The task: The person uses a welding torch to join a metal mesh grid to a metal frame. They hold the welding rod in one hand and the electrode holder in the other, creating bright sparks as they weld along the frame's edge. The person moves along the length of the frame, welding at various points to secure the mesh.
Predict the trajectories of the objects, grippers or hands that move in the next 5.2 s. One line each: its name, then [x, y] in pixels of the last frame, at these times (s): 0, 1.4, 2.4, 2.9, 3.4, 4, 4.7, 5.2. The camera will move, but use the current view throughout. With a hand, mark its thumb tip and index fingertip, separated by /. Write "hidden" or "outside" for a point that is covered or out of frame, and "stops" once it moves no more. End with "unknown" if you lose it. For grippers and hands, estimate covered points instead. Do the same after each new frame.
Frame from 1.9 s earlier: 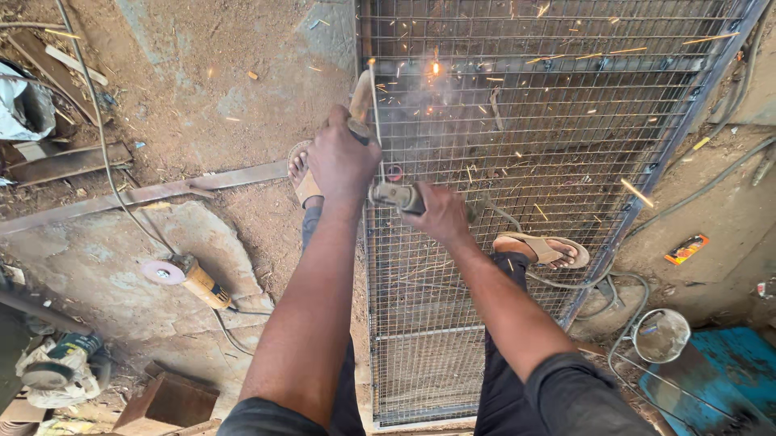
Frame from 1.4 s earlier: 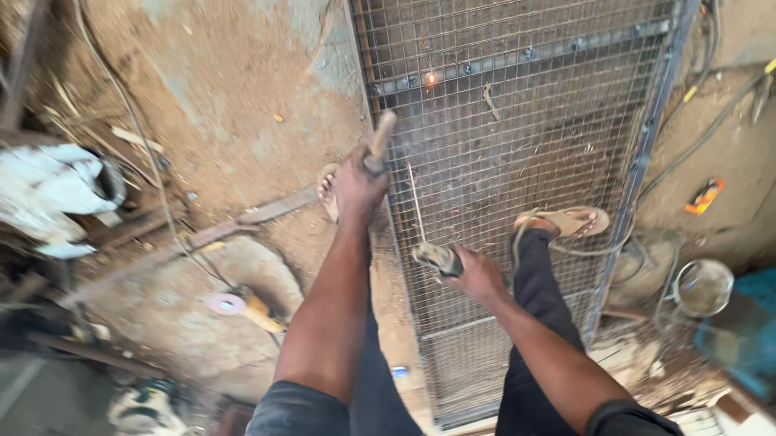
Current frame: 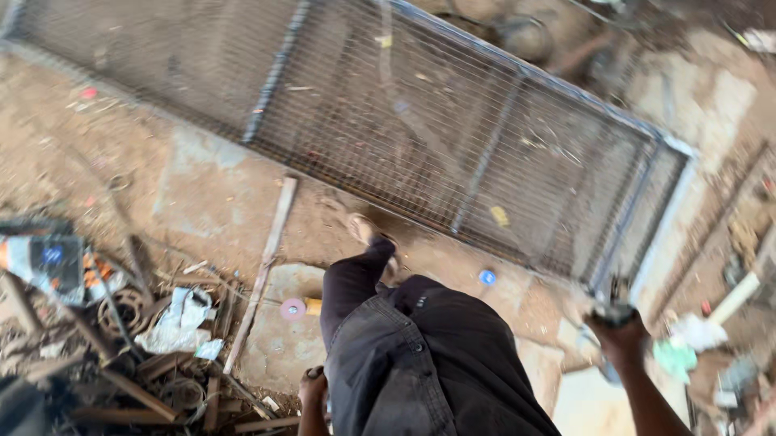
welding electrode holder with rod: [616, 310] [691, 365] [538, 227] [513, 222] stops
wooden-handled hammer: [314, 373] [474, 247] [462, 213] stops
left hand: [332, 359]/[315, 359] [475, 261]/[465, 260] [461, 219]/[455, 214] [466, 218]/[461, 214] [464, 217]/[458, 213] [465, 207]/[460, 208] [469, 216]/[464, 213] [467, 217]/[462, 213]
right hand: [584, 313]/[600, 308] [684, 354]/[666, 355] [533, 241]/[534, 229] [507, 232]/[510, 224] stops

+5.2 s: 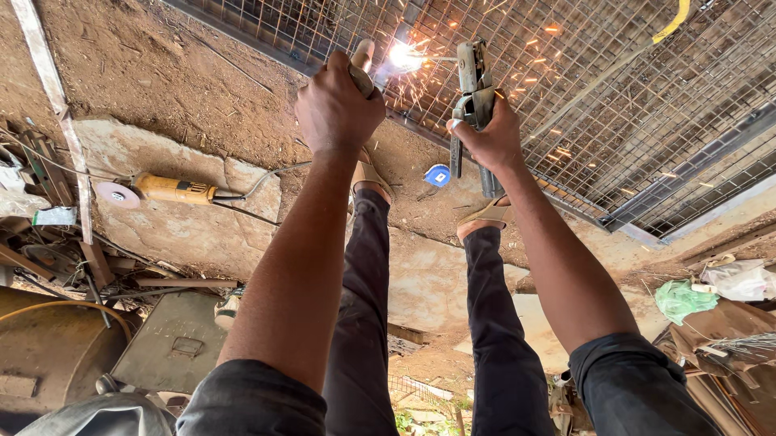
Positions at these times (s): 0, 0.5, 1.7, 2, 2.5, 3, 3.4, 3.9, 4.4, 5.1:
welding electrode holder with rod: [477, 97] [503, 107] [483, 68] [453, 99] [442, 113] stops
wooden-handled hammer: [361, 70] [357, 69] outside outside outside outside outside stops
left hand: [361, 83]/[347, 72] [352, 83]/[343, 77] [397, 1]/outside outside outside outside outside [398, 1]/outside outside outside
right hand: [454, 122]/[472, 102] [470, 129]/[495, 107] [458, 106]/[490, 68] [442, 129]/[467, 93] [442, 139]/[458, 104] stops

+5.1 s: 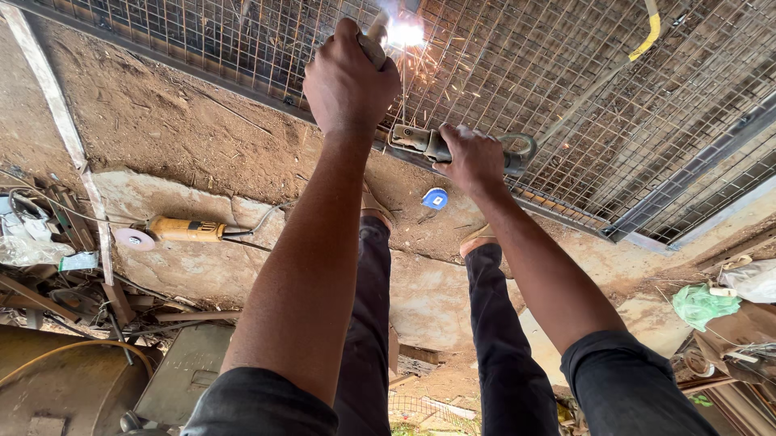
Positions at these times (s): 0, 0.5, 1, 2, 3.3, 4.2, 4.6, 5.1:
welding electrode holder with rod: [430, 144] [434, 155] [492, 212] [552, 87] [491, 60] stops
wooden-handled hammer: [372, 44] [375, 46] [372, 62] outside outside outside outside outside
left hand: [377, 53]/[356, 41] [365, 50]/[357, 42] [371, 90]/[359, 83] outside outside outside outside outside
right hand: [433, 169]/[446, 136] [435, 171]/[444, 143] [490, 234]/[504, 203] [531, 118]/[566, 60] [490, 86]/[503, 44] [490, 90]/[505, 48] stops

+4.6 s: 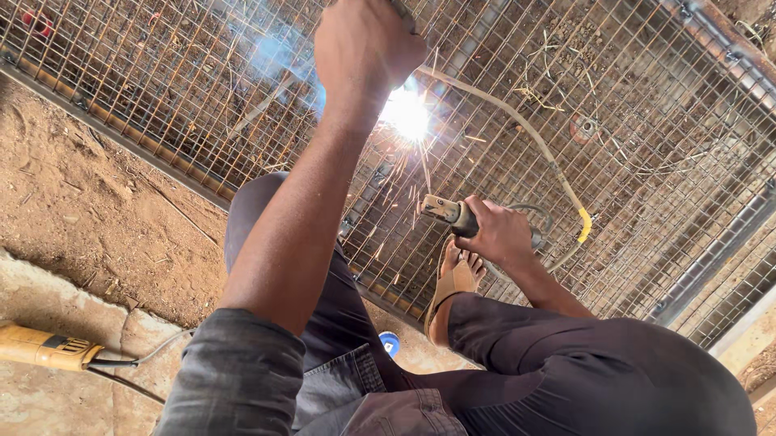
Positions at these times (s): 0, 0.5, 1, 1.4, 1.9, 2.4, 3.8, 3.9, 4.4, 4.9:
welding electrode holder with rod: [457, 214] [455, 212] [459, 210] [459, 224] [512, 210] [483, 163] [475, 157] stops
wooden-handled hammer: [403, 17] [417, 18] [417, 17] [404, 30] [416, 36] [440, 39] outside outside outside outside
left hand: [401, 33]/[393, 21] [417, 34]/[406, 21] [417, 23]/[406, 20] [397, 30]/[391, 32] outside/[388, 1] outside outside outside outside outside
right hand: [452, 241]/[469, 206] [452, 242]/[469, 205] [456, 241]/[470, 203] [457, 245]/[472, 213] [493, 235]/[519, 201] [471, 193]/[501, 159] [466, 188]/[492, 152] stops

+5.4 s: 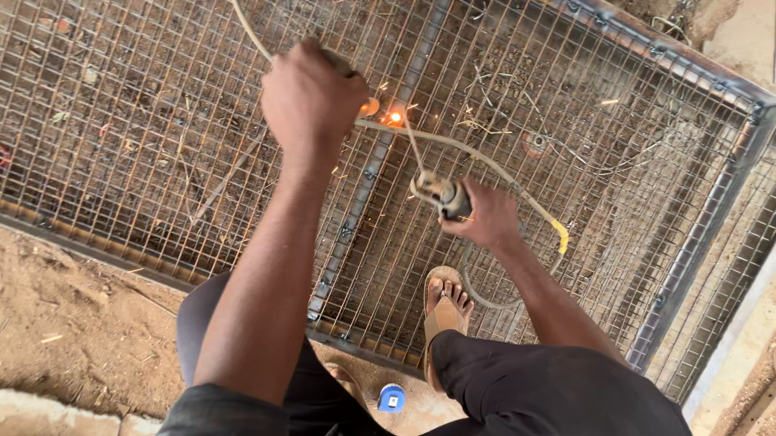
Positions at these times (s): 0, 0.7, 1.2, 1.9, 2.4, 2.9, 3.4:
welding electrode holder with rod: [446, 196] [445, 146] [445, 146] [446, 145] [443, 144] [443, 141] [446, 138]
wooden-handled hammer: [344, 70] [354, 59] [355, 52] stops
left hand: [331, 67]/[329, 74] [343, 53]/[335, 58] stops
right hand: [442, 225]/[458, 189] [443, 177]/[461, 143] [442, 177]/[460, 140] [442, 176]/[460, 139] [441, 175]/[460, 138] stops

